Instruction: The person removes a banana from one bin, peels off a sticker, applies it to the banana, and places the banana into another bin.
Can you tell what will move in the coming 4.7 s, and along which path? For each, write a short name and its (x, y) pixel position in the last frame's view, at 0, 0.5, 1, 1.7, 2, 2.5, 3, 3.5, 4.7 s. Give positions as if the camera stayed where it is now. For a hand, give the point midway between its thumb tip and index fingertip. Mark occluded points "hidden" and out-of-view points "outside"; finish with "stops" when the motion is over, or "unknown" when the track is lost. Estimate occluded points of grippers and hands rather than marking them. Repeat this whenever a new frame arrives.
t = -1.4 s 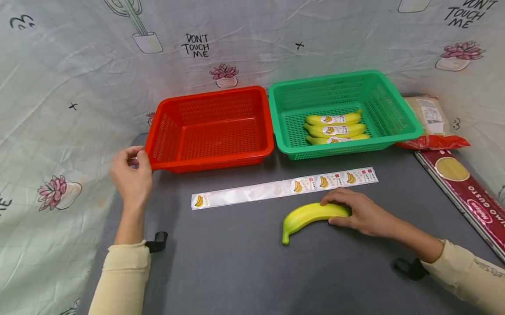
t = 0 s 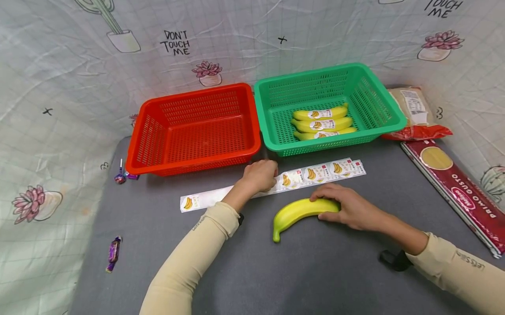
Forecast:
left hand: (273, 179) (273, 179) (273, 178) (275, 179) (275, 179) (276, 180) (274, 181) (274, 182) (286, 166)
right hand: (312, 210) (313, 209) (312, 212) (296, 170) (287, 173) (287, 176) (289, 173) (291, 170) (303, 168)

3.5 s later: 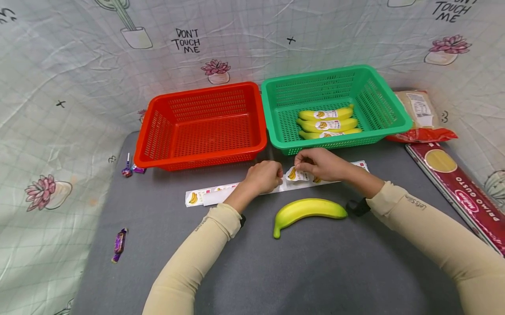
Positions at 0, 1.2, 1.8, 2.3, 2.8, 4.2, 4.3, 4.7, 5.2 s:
banana label sticker: (297, 175) (306, 172) (302, 173) (302, 172) (308, 164) (310, 205) stops
left hand: (279, 180) (291, 164) (294, 168) (293, 166) (294, 160) (300, 207) stops
right hand: (296, 168) (308, 167) (303, 167) (308, 164) (319, 171) (322, 209) (322, 210) (321, 210) (308, 206)

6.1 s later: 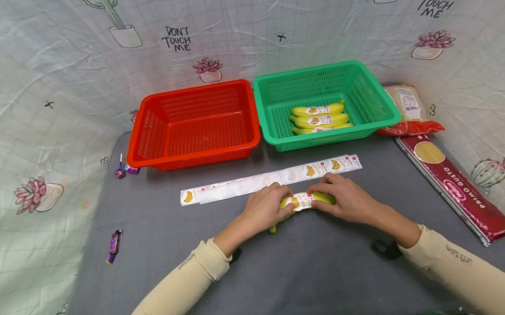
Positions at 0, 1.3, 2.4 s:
yellow banana: (301, 202) (303, 203) (331, 76)
banana label sticker: (301, 201) (301, 202) (330, 75)
left hand: (291, 202) (293, 202) (322, 71)
right hand: (308, 200) (391, 111) (397, 112)

